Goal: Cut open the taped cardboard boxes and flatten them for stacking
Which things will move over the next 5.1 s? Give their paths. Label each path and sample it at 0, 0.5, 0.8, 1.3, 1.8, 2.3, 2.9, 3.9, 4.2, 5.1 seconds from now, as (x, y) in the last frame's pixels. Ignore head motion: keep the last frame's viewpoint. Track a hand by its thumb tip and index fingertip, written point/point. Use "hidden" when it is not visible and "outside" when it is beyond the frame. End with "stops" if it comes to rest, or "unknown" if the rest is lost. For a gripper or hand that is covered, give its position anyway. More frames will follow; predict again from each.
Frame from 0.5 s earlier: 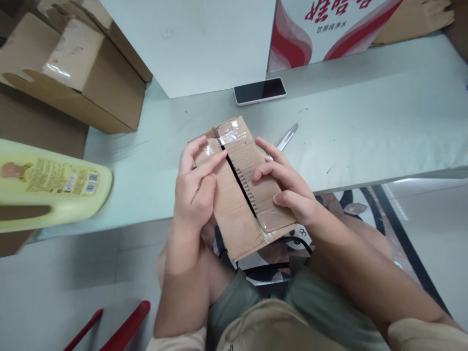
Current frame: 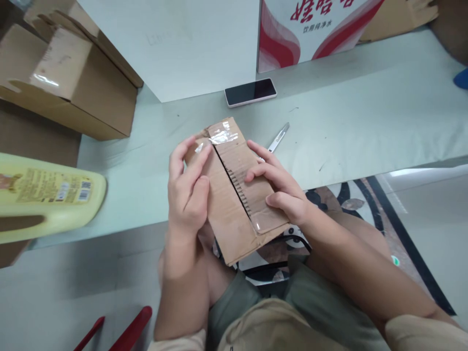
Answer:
small taped cardboard box: (234, 190) (234, 190) (234, 190) (234, 190) (230, 191) (231, 191) (230, 191) (236, 194) (243, 187) (236, 188)
white utility knife: (278, 138) (278, 138) (278, 138) (278, 138) (278, 138) (278, 138) hidden (278, 128) (328, 183) (242, 186)
left hand: (204, 175)/(211, 145) (205, 175)/(211, 151) (204, 177)/(206, 148) (207, 176)/(204, 146) (204, 175)/(200, 145) (203, 172)/(200, 149) (199, 174)/(203, 149) (203, 176)/(198, 148) (213, 174)/(208, 152) (212, 175)/(215, 154)
right hand: (266, 204)/(248, 187) (264, 203)/(248, 187) (264, 204)/(248, 187) (265, 204)/(248, 186) (260, 197)/(243, 177) (265, 196)/(247, 168) (256, 207)/(239, 195) (283, 152)/(271, 144) (272, 197)/(271, 181) (237, 195)/(226, 172)

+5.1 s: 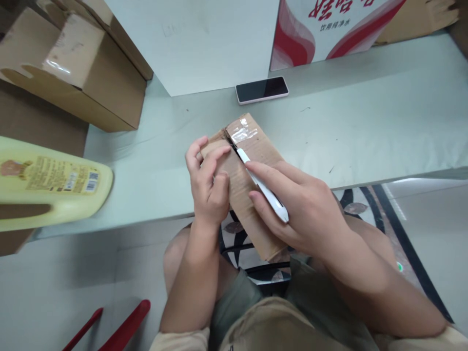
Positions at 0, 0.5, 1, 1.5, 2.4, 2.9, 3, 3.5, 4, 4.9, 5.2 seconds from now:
small taped cardboard box: (249, 185) (252, 185) (254, 187) (254, 189) (252, 190) (253, 188) (254, 188) (249, 195) (248, 195) (248, 194) (258, 190)
white utility knife: (260, 182) (294, 173) (302, 164) (301, 164) (293, 159) (285, 159) (283, 163) (262, 185) (269, 195) (276, 201) (332, 172)
left hand: (226, 170)/(228, 150) (224, 171)/(215, 143) (223, 174)/(228, 156) (223, 175)/(234, 166) (220, 176)/(226, 171) (213, 181)/(219, 174) (214, 183)/(220, 171) (209, 183)/(218, 179) (209, 183)/(218, 179) (210, 183)/(218, 180) (208, 184)/(221, 168)
right hand: (255, 191)/(243, 168) (283, 182)/(266, 160) (289, 181)/(273, 167) (289, 178)/(274, 165) (271, 182)/(272, 167) (270, 184)/(268, 167) (268, 185)/(267, 170) (266, 200)/(245, 192) (268, 205)/(250, 188) (273, 208)/(257, 197) (323, 189)/(311, 161)

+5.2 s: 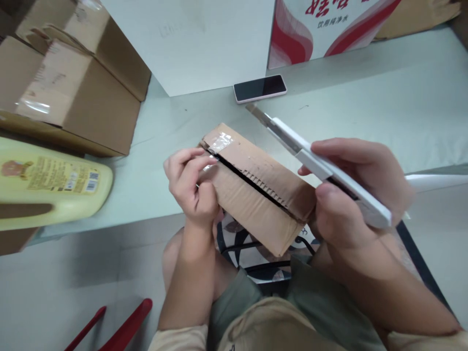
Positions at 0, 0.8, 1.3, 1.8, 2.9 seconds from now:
small taped cardboard box: (254, 188) (235, 196) (214, 189) (228, 144) (226, 138)
white utility knife: hidden (308, 140) (305, 128) stops
left hand: (205, 182)/(217, 166) (186, 171)/(195, 163) unknown
right hand: (315, 185)/(303, 157) (294, 155)/(297, 138) (277, 187)/(254, 192) (270, 174)/(282, 147) (268, 171)/(281, 126)

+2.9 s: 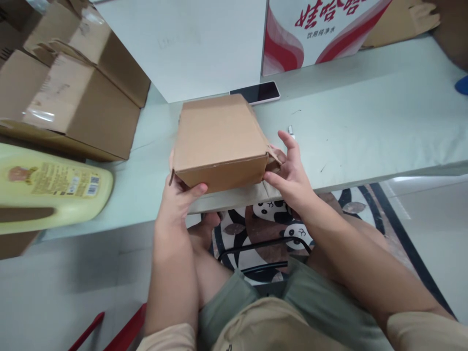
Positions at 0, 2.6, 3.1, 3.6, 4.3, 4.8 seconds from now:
small taped cardboard box: (221, 143) (266, 214) (254, 192) (253, 180) (281, 105) outside
left hand: (205, 186)/(190, 151) (215, 162)/(217, 166) (202, 156)/(195, 154) (215, 172)/(211, 159) (169, 140)/(181, 139) (188, 139)/(200, 144)

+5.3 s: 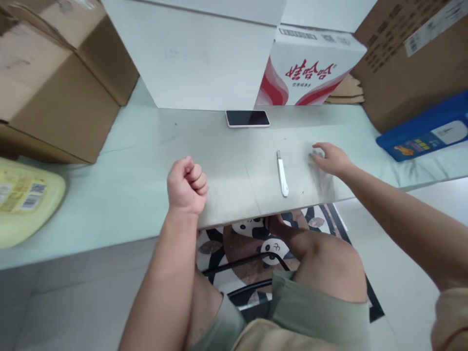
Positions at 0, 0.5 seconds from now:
left hand: (193, 154)/(183, 175) (129, 178)/(125, 201)
right hand: (311, 157)/(309, 151) (117, 154)/(89, 146)

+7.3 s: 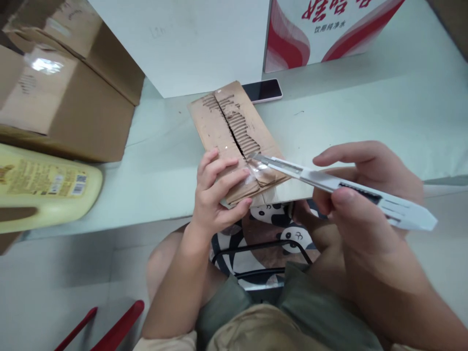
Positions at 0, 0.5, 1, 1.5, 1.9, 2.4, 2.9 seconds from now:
white utility knife: (344, 190) (342, 194) (338, 198) (332, 205) (337, 208) (350, 216) (383, 172)
cardboard box with torn-surface flaps: (235, 141) (236, 141) (238, 141) (238, 141) (238, 141) (237, 142) (226, 138)
left hand: (251, 200)/(249, 173) (251, 200)/(249, 171) (250, 199)/(248, 173) (251, 200)/(250, 173) (250, 199)/(249, 173) (250, 205)/(231, 162) (206, 183)/(190, 154)
right hand: (324, 191)/(307, 177) (310, 193)/(300, 187) (307, 201)/(299, 198) (301, 203)/(288, 199) (309, 204)/(292, 201) (312, 213)/(297, 209) (374, 177)/(363, 156)

